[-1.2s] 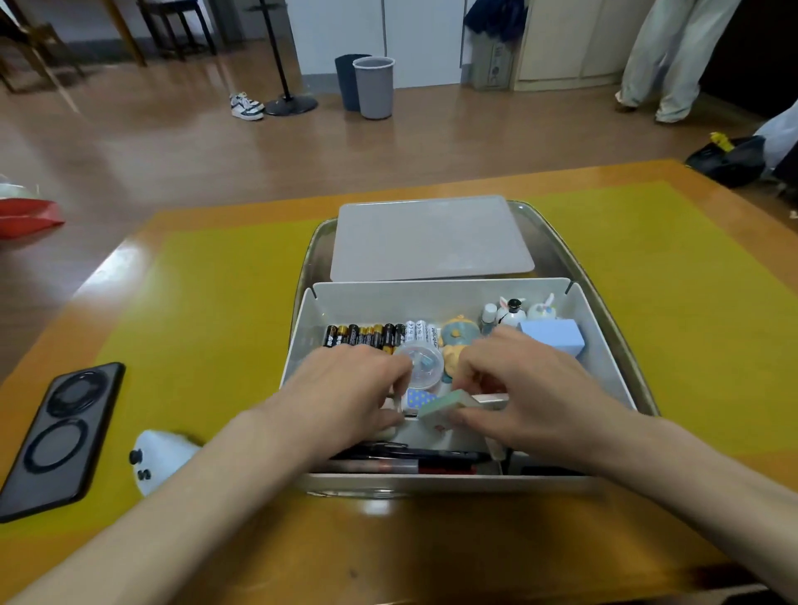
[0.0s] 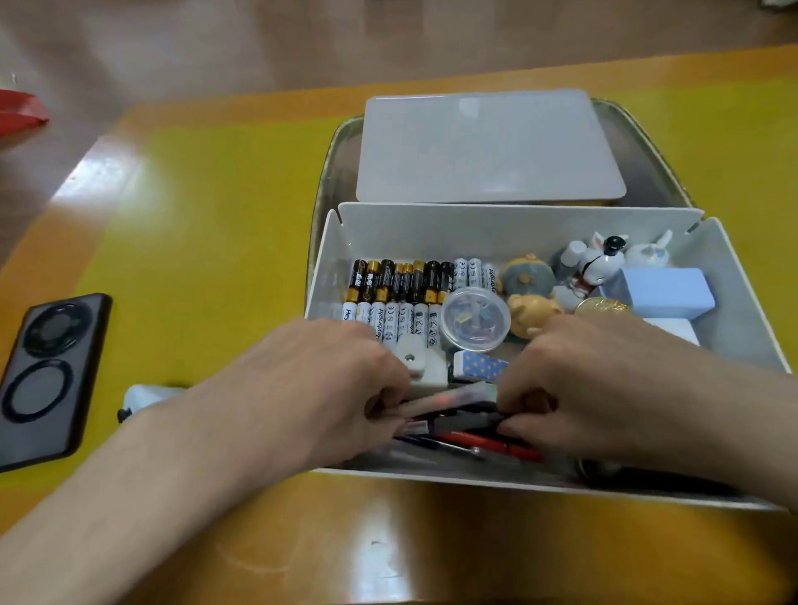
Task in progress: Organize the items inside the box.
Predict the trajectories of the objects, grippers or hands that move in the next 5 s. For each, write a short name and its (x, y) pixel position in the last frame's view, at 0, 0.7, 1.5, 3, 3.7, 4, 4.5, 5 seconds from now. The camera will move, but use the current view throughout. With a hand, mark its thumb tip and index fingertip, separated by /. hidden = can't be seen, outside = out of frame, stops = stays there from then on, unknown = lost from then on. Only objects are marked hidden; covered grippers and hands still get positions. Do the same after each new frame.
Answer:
mint green eraser: (474, 394) (503, 397) hidden (488, 416) (488, 416) (488, 416) (483, 402) (485, 390)
bright red pen: (480, 443) (463, 440) (397, 446) (430, 439) (405, 428) stops
pale pink pen with clear cap: (421, 405) (425, 441) (386, 460) (415, 450) (399, 445) stops
black pen: (449, 423) (456, 417) (418, 438) (430, 420) (409, 410) stops
left hand: (404, 412)/(376, 401) (411, 454)/(395, 417) (358, 375)/(364, 360) (376, 432)/(352, 419) (392, 379)/(381, 371) (333, 337)/(327, 330) (262, 366)/(271, 357) (144, 392)/(178, 374)
right hand: (505, 423)/(533, 410) (529, 444)/(534, 427) (505, 415)/(533, 416) (524, 445)/(587, 430) (500, 451)/(510, 434) (546, 370)/(551, 366) (498, 409)/(517, 387) (551, 288)/(543, 291)

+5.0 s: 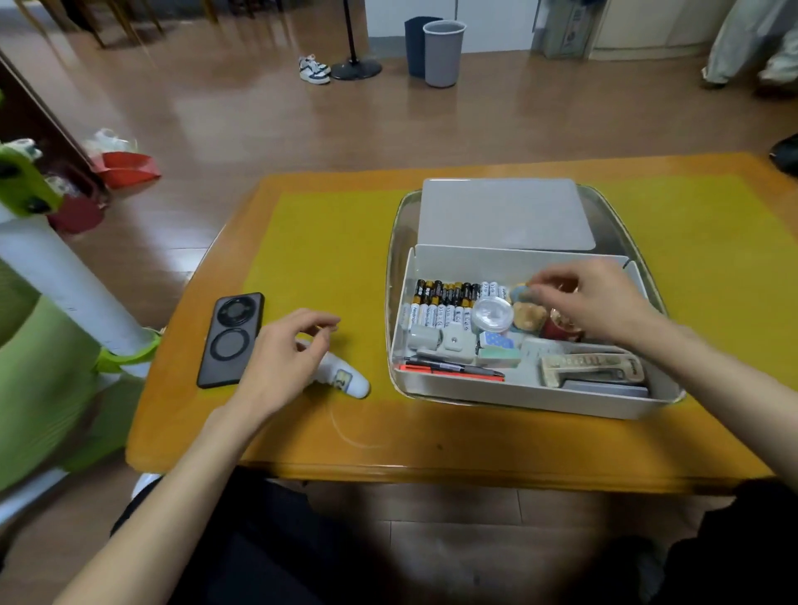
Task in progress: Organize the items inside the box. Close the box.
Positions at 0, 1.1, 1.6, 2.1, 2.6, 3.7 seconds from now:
gray rectangular box lid: (504, 215) (506, 203) (549, 171) (533, 310) (527, 318) (531, 289)
white plastic storage box: (524, 334) (524, 334) (524, 334) (524, 334) (524, 334) (524, 361)
left hand: (327, 328)/(341, 322) (424, 188)/(424, 210) (428, 165)/(427, 190) (403, 279)/(410, 286) (402, 295)/(412, 312) (417, 286)/(423, 292)
right hand: (533, 290)/(530, 293) (574, 205)/(585, 212) (667, 174)/(653, 163) (660, 320)/(658, 297) (654, 325)/(659, 306) (644, 289)/(649, 267)

